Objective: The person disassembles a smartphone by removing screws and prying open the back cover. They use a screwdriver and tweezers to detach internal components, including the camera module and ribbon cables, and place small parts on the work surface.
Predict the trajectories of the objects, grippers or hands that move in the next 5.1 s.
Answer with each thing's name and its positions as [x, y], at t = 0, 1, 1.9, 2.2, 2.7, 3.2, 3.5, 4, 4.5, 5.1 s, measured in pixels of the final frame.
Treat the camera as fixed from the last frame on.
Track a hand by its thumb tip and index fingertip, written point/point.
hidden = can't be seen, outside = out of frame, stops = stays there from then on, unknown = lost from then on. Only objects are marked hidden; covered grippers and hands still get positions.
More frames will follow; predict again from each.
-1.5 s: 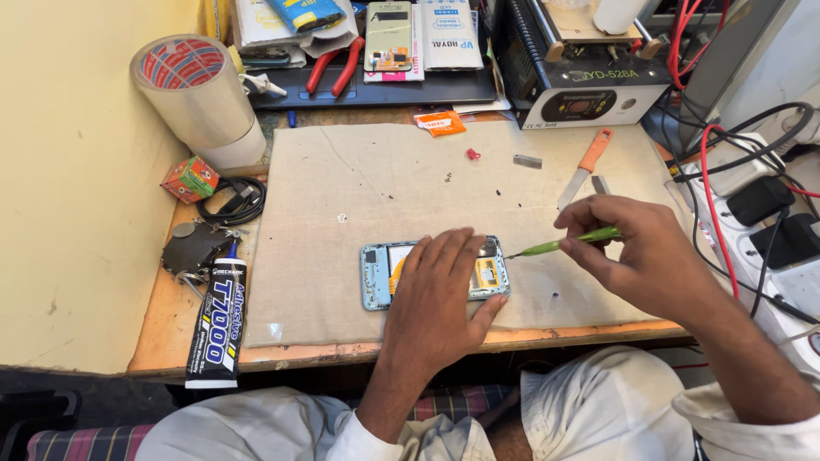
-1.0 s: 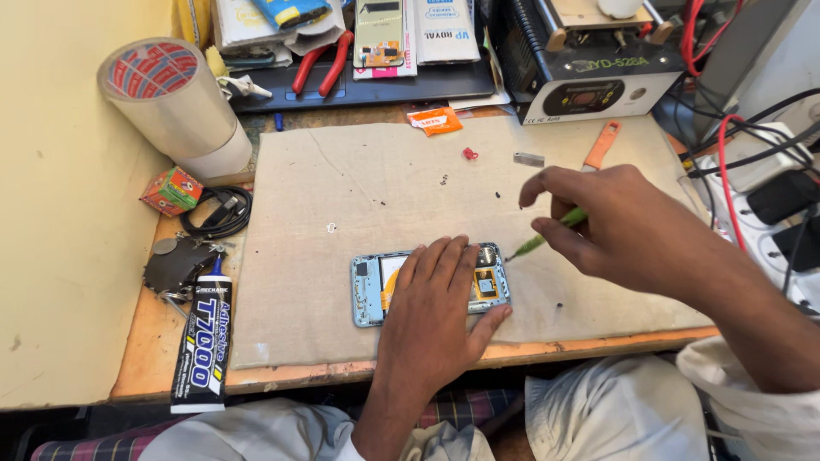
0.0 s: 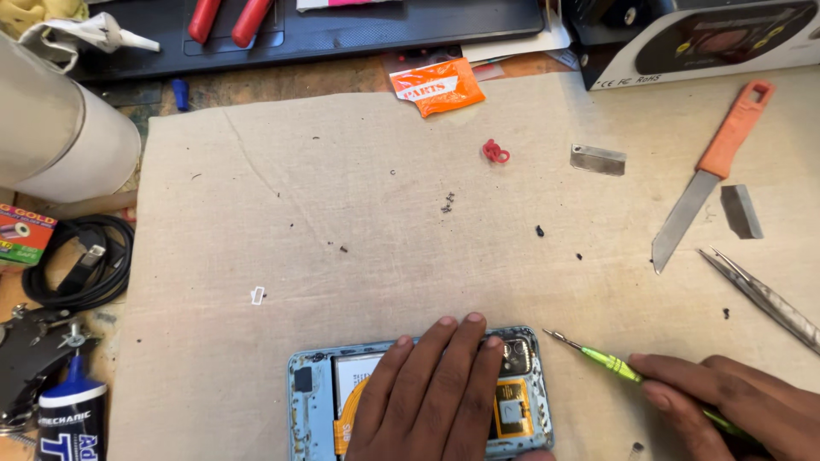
green precision screwdriver: [641, 379] [538, 354] [503, 420] hidden outside [679, 448] outside stops
metal tweezers: [767, 300] [767, 300] [767, 300] [767, 300] [767, 300] [767, 300] [743, 274] [745, 244] [620, 361] [563, 314]
left hand: [535, 441]/[489, 347] [553, 460]/[489, 363] [551, 447]/[501, 359] [549, 445]/[500, 360] [546, 443]/[497, 358] [531, 385]/[521, 344] [532, 278]/[542, 274] [517, 290]/[531, 276] [520, 289]/[508, 284] [525, 269]/[516, 268]
right hand: [654, 389]/[647, 351] [591, 338]/[688, 369] [583, 314]/[596, 257] [570, 333]/[545, 279] [602, 335]/[591, 275] [673, 306]/[692, 269] [718, 287]/[732, 259] [736, 254]/[746, 229] [605, 356]/[602, 318] [575, 315]/[562, 289]

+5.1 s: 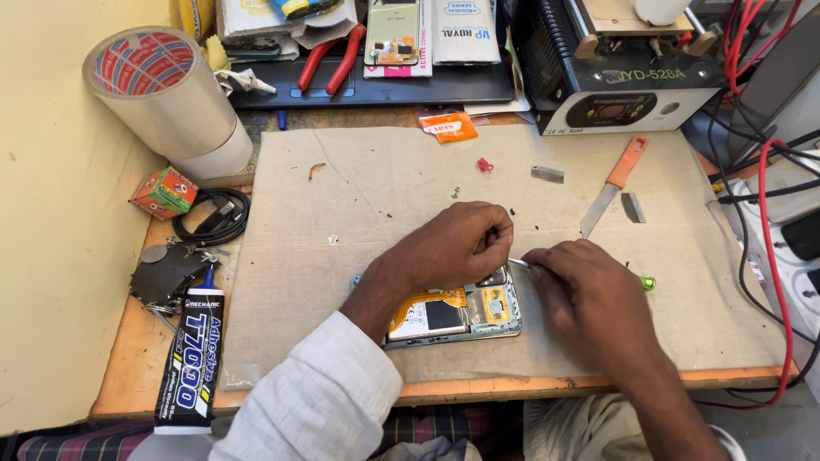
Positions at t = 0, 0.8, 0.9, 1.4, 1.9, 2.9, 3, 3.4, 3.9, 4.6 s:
green precision screwdriver: [643, 282] [643, 282] [643, 282] [643, 282] [588, 250] [529, 218] [530, 220] [519, 231] [531, 242] [552, 233]
metal tweezers: [528, 266] [579, 308] [585, 293] [635, 230] [651, 203] hidden hidden hidden hidden hidden
left hand: [504, 247]/[498, 248] [513, 208]/[517, 230] [530, 234]/[530, 248] [290, 253]/[290, 267] [480, 303]/[468, 257] [512, 304]/[517, 252] [512, 303]/[517, 251] [510, 301]/[515, 249] [509, 297]/[513, 247] [509, 294]/[513, 247]
right hand: [537, 276]/[528, 260] [571, 316]/[556, 291] [572, 299]/[567, 272] [638, 252]/[641, 227] [639, 266]/[636, 245] [578, 228]/[584, 213] [571, 230]/[583, 218] [539, 245]/[564, 230] [552, 228]/[552, 204] [580, 244]/[571, 228]

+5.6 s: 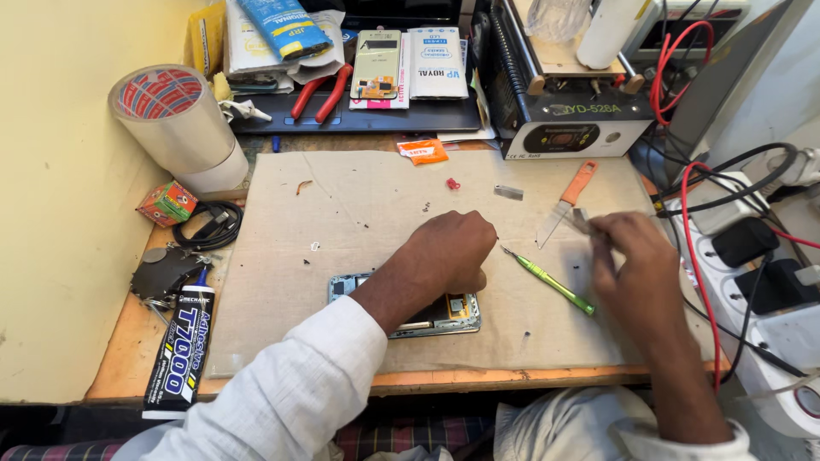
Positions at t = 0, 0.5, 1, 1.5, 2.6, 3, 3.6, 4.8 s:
metal tweezers: [580, 225] [503, 271] [504, 272] [515, 276] [506, 288] [503, 306] [511, 335] [511, 338]
left hand: [470, 275]/[466, 257] [413, 270]/[411, 266] [425, 308]/[425, 281] [431, 309]/[427, 281] [430, 311]/[429, 276] [474, 337]/[453, 263] [471, 341]/[449, 273] [469, 342]/[447, 284]
right hand: [593, 242]/[589, 227] [521, 283]/[510, 265] [521, 281]/[513, 265] [521, 281]/[517, 266] [526, 304]/[517, 282] [536, 331]/[520, 303] [541, 368]/[522, 333] [533, 370]/[522, 338]

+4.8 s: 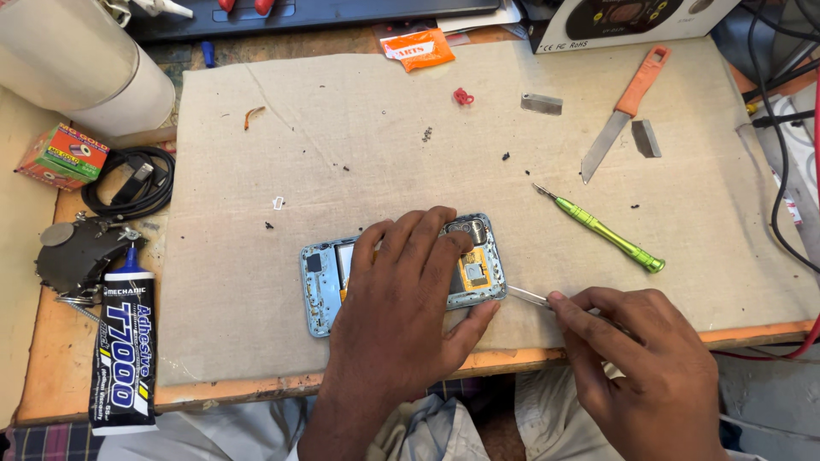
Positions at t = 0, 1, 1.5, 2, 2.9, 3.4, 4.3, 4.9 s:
light blue opened smartphone: [404, 275] [404, 275] [404, 275] [410, 275] [479, 168] [474, 150] [461, 158] [523, 208]
metal tweezers: [543, 301] [562, 311] [544, 340] [661, 205] [681, 245] stops
left hand: [490, 309]/[459, 238] [493, 308]/[462, 236] [492, 310]/[462, 239] [464, 312]/[474, 232] [380, 87]/[448, 58] [386, 110]/[433, 61] [375, 118]/[422, 71] [365, 140]/[390, 108]
right hand: [568, 333]/[557, 300] [561, 325]/[563, 295] [540, 336]/[546, 305] [637, 204]/[656, 189] [494, 235]/[473, 137] [485, 229]/[461, 125] [467, 232]/[439, 145] [590, 192]/[482, 185]

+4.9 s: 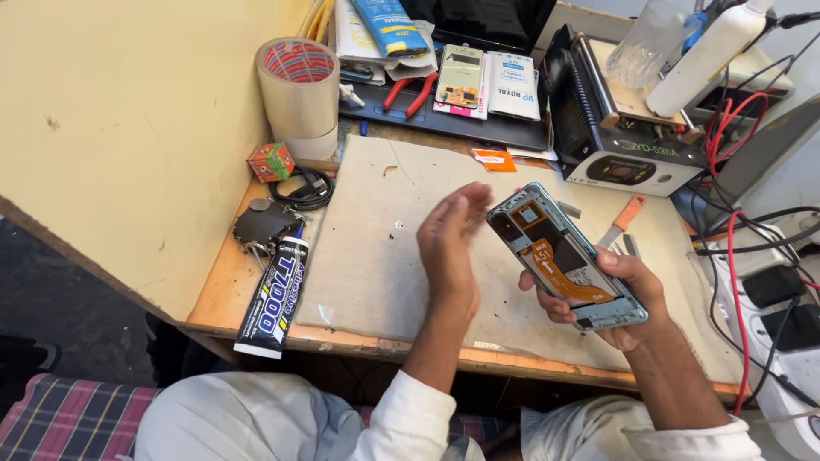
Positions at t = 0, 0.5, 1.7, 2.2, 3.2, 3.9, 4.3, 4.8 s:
light blue opened smartphone: [565, 257] [577, 280] [474, 200] [498, 224] [497, 216] [444, 256] [444, 269] [459, 259]
green precision screwdriver: hidden hidden [564, 266] [577, 266] [573, 251] [598, 268] [673, 305] [653, 294]
left hand: [465, 200]/[482, 186] [515, 222]/[510, 218] [500, 194]/[514, 148] [526, 220]/[546, 171] [520, 211]/[543, 160] [487, 216]/[488, 197] [479, 294]/[475, 275] [512, 291]/[510, 265]
right hand: [608, 252]/[531, 246] [592, 291]/[540, 254] [581, 285]/[573, 273] [588, 277]/[579, 264] [628, 255]/[602, 238] [608, 270]/[612, 263] [688, 300]/[715, 293] [619, 289]/[625, 285]

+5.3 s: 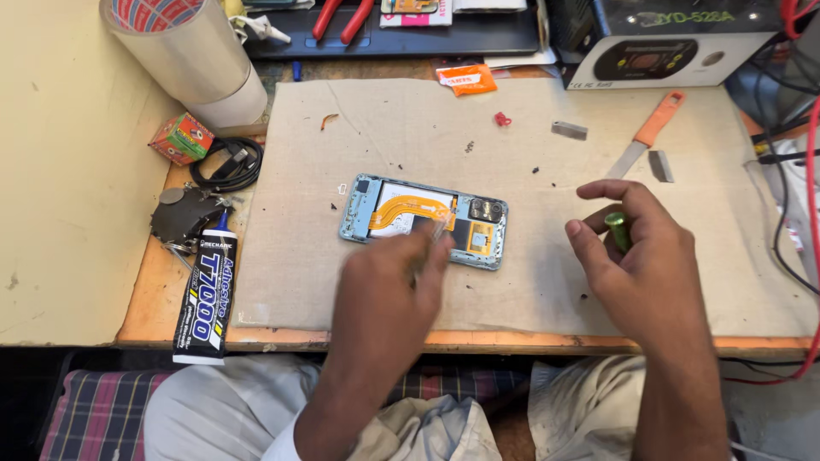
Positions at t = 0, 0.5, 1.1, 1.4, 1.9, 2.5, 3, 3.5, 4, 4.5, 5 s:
light blue opened smartphone: [424, 222] [406, 213] [406, 209] [405, 209] [405, 209] [407, 200] stops
green precision screwdriver: [618, 230] [529, 283] [529, 283] [529, 283] [529, 283] [506, 263] [467, 235] [462, 222] [469, 217] [502, 210] [526, 221]
metal tweezers: [433, 239] [437, 271] [398, 297] [396, 292] [397, 289] [394, 286] [388, 286] [380, 289] [379, 293] [384, 288] [394, 284]
left hand: [449, 237]/[444, 227] [438, 295]/[433, 275] [397, 317]/[391, 304] [393, 312]/[390, 303] [386, 311]/[389, 298] [395, 300]/[387, 303] [404, 298]/[395, 298] [406, 296]/[400, 296] stops
right hand: [558, 239]/[565, 206] [459, 287]/[462, 238] [444, 290]/[465, 249] [444, 287]/[464, 248] [444, 287]/[462, 247] [481, 273]/[480, 236] [468, 221]/[469, 187] [455, 206]/[460, 170] [463, 199]/[469, 162] [502, 192]/[509, 160] [512, 191]/[507, 167]

